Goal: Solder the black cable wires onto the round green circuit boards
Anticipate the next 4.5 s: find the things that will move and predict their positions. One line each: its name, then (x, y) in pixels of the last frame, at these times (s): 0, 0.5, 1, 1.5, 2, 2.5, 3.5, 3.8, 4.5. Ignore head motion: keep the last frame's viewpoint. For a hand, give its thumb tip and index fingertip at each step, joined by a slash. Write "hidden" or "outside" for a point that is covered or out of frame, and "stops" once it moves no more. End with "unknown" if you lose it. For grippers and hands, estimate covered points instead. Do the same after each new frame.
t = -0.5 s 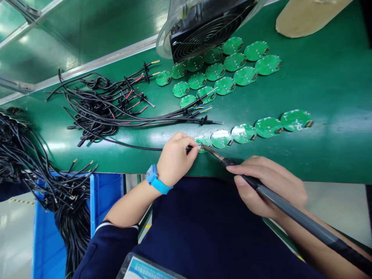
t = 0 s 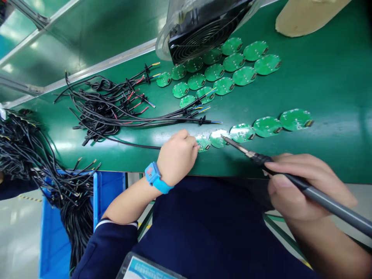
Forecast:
soldering iron: (308, 191) (340, 198) (323, 199) (312, 201) (318, 198) (304, 205) (314, 195) (308, 198) (349, 190)
black cable: (137, 145) (148, 147) stops
black cable: (148, 126) (154, 125) (153, 136) (153, 136) (155, 136) (156, 137) (155, 138) (154, 138) (152, 136)
black cable: hidden hidden hidden hidden hidden hidden hidden (158, 124) (145, 124)
left hand: (195, 147)/(194, 152) (223, 127)/(222, 130) (220, 144)/(215, 150) (220, 144)/(216, 150) (220, 144)/(215, 151) (220, 143)/(215, 151) (214, 141)/(216, 146) (213, 141)/(214, 146) (204, 112)/(202, 113)
right hand: (267, 172)/(262, 167) (289, 172)/(285, 168) (273, 176)/(267, 173) (266, 178)/(260, 175) (278, 177)/(271, 174) (262, 179)/(254, 174) (267, 170)/(261, 166) (261, 171)/(253, 166) (308, 170)/(311, 161)

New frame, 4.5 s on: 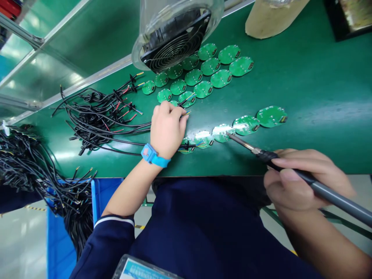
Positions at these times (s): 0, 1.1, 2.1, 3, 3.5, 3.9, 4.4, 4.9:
soldering iron: (311, 184) (326, 192) (322, 192) (316, 187) (313, 185) (337, 173) outside outside
black cable: (134, 132) (152, 136) (154, 139) stops
black cable: hidden (148, 128) (148, 128) (148, 128) (148, 128) (145, 129) (161, 133) (174, 134)
left hand: (187, 117)/(186, 117) (224, 139)/(218, 144) (223, 139)/(216, 146) (221, 137)/(216, 142) (219, 135)/(216, 142) (213, 132)/(208, 131) (232, 125)/(228, 128) (246, 131)/(239, 137)
right hand: (280, 167)/(278, 159) (279, 171)/(273, 166) (280, 171)/(274, 166) (273, 165)/(264, 161) (270, 162)/(261, 159) (303, 161)/(298, 153) (333, 163)/(333, 157) (314, 165)/(310, 161)

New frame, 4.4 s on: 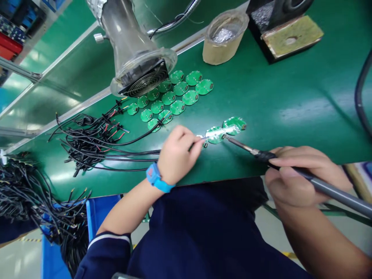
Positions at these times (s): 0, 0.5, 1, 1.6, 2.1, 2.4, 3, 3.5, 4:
soldering iron: (305, 177) (307, 187) (306, 189) (296, 188) (297, 184) (300, 181) (295, 177) (295, 175) hidden
black cable: (139, 153) (154, 151) stops
left hand: (199, 139)/(198, 141) (216, 141)/(212, 147) (215, 141)/(210, 147) (214, 139)/(210, 149) (212, 139)/(209, 147) (212, 139)/(210, 148) (212, 138)/(213, 142) (211, 137)/(213, 142) (183, 124)/(182, 121)
right hand: (277, 164)/(272, 160) (266, 167)/(259, 165) (265, 168)/(256, 164) (256, 165)/(249, 163) (259, 162)/(251, 160) (264, 162)/(256, 158) (256, 159)/(249, 156) (260, 157)/(252, 153) unknown

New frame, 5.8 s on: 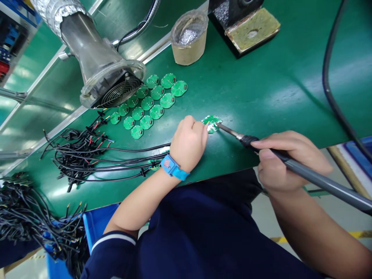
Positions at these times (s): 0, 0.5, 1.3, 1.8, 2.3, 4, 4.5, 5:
soldering iron: (296, 167) (292, 172) (300, 172) (299, 174) (298, 177) (209, 174) (209, 173) (208, 171)
black cable: (119, 170) (119, 170) (119, 170) (119, 170) (119, 170) (120, 222) hidden hidden
black cable: (131, 164) (131, 164) (131, 164) (131, 164) (131, 164) (136, 212) hidden hidden
black cable: (138, 160) (138, 160) (138, 160) (138, 160) (138, 160) (136, 220) hidden hidden
black cable: (142, 150) (143, 147) (144, 147) (143, 147) (142, 149) (150, 190) hidden hidden
bunch of coiled black cables: (77, 159) (77, 159) (77, 159) (77, 159) (77, 159) (77, 159) (81, 163) (62, 174)
round green circuit board: (212, 124) (212, 124) (212, 124) (212, 124) (212, 124) (197, 160) stops
left hand: (209, 126)/(202, 133) (209, 130)/(206, 132) (211, 130)/(205, 135) (211, 131)/(211, 131) (211, 132)/(210, 131) (116, 249)/(122, 227) (89, 173)/(83, 153) outside/(12, 160)
right hand: (259, 148)/(251, 144) (252, 150)/(244, 149) (262, 151)/(254, 148) (259, 153)/(251, 152) (256, 152)/(248, 152) (191, 172)/(194, 166) unknown

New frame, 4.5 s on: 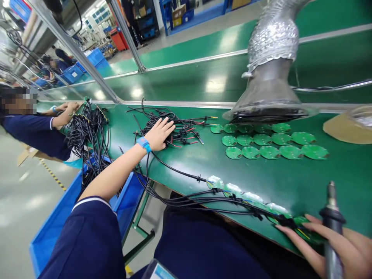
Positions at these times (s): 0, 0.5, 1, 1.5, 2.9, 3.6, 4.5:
soldering iron: (332, 252) (330, 250) (328, 247) outside (325, 234) (325, 232) (370, 244)
bunch of coiled black cables: (160, 132) (151, 129) (168, 143) (176, 138) stops
coiled black cable with red lead: hidden hidden (204, 166) (185, 163) (169, 163) (170, 163) (172, 163)
round green circuit board: (303, 224) (302, 225) (301, 225) (315, 227) hidden hidden (283, 210)
left hand: (163, 143)/(174, 127) (144, 97)/(148, 100) (208, 162)/(208, 148) (259, 180)/(255, 179) (217, 179)/(212, 181) (219, 182)/(212, 183) (225, 183)/(214, 181)

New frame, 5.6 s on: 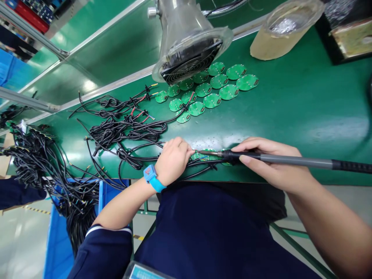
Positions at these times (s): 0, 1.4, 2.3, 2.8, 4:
soldering iron: (285, 160) (275, 158) (276, 157) (278, 156) (323, 145)
left hand: (193, 151)/(189, 153) (191, 155)/(190, 157) (192, 154)/(187, 159) (192, 154)/(189, 158) (211, 146)/(209, 148)
right hand: (239, 155)/(234, 152) (241, 155)/(235, 153) (243, 154)/(237, 151) (247, 153)/(241, 149) (273, 144)/(273, 141)

